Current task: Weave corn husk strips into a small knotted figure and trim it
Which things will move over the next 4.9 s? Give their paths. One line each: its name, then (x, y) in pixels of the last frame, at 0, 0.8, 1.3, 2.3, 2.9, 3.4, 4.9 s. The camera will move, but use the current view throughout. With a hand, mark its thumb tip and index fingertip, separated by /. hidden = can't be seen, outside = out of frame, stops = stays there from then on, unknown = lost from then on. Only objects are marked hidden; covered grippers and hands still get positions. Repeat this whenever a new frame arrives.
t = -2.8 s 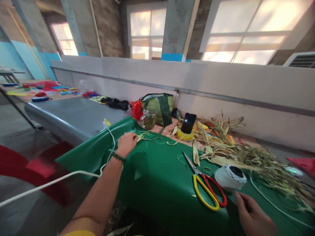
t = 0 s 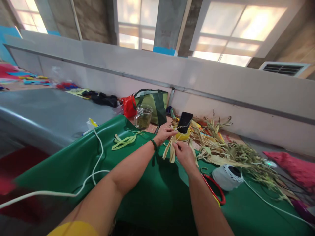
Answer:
pale corn husk strip bundle: (171, 146) (172, 145) (172, 146) (171, 149) (173, 150) (182, 143) (178, 122)
left hand: (179, 132)/(174, 134) (174, 135)/(174, 132) (176, 134)/(171, 134) (171, 139)/(173, 136) (173, 129)/(174, 119) unknown
right hand: (174, 142)/(174, 148) (176, 139)/(178, 146) (169, 145)/(174, 149) (167, 148)/(170, 151) (172, 148)/(173, 153) (185, 145)/(187, 145) (185, 129)/(179, 129)

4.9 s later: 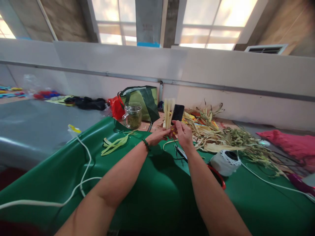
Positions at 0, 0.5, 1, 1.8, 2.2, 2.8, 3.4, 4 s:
pale corn husk strip bundle: (168, 116) (158, 113) (160, 113) (159, 110) (159, 112) (164, 114) (163, 113) (168, 113)
red and yellow handled scissors: (212, 172) (212, 172) (212, 172) (220, 166) (227, 165) stops
white thread spool: (225, 163) (225, 163) (247, 159) (252, 160) stops
left hand: (174, 129)/(170, 135) (164, 120)/(163, 127) (165, 121)/(165, 129) (167, 121)/(166, 126) (166, 120)/(165, 127) (171, 124)/(169, 130) (161, 116)/(167, 129) (165, 121)/(169, 131)
right hand: (176, 123)/(171, 124) (199, 152)/(200, 155) (238, 159)/(259, 151) (221, 162)/(218, 162) (173, 120)/(184, 117) (171, 120)/(182, 117) (175, 122)/(177, 119) (177, 117)/(178, 120)

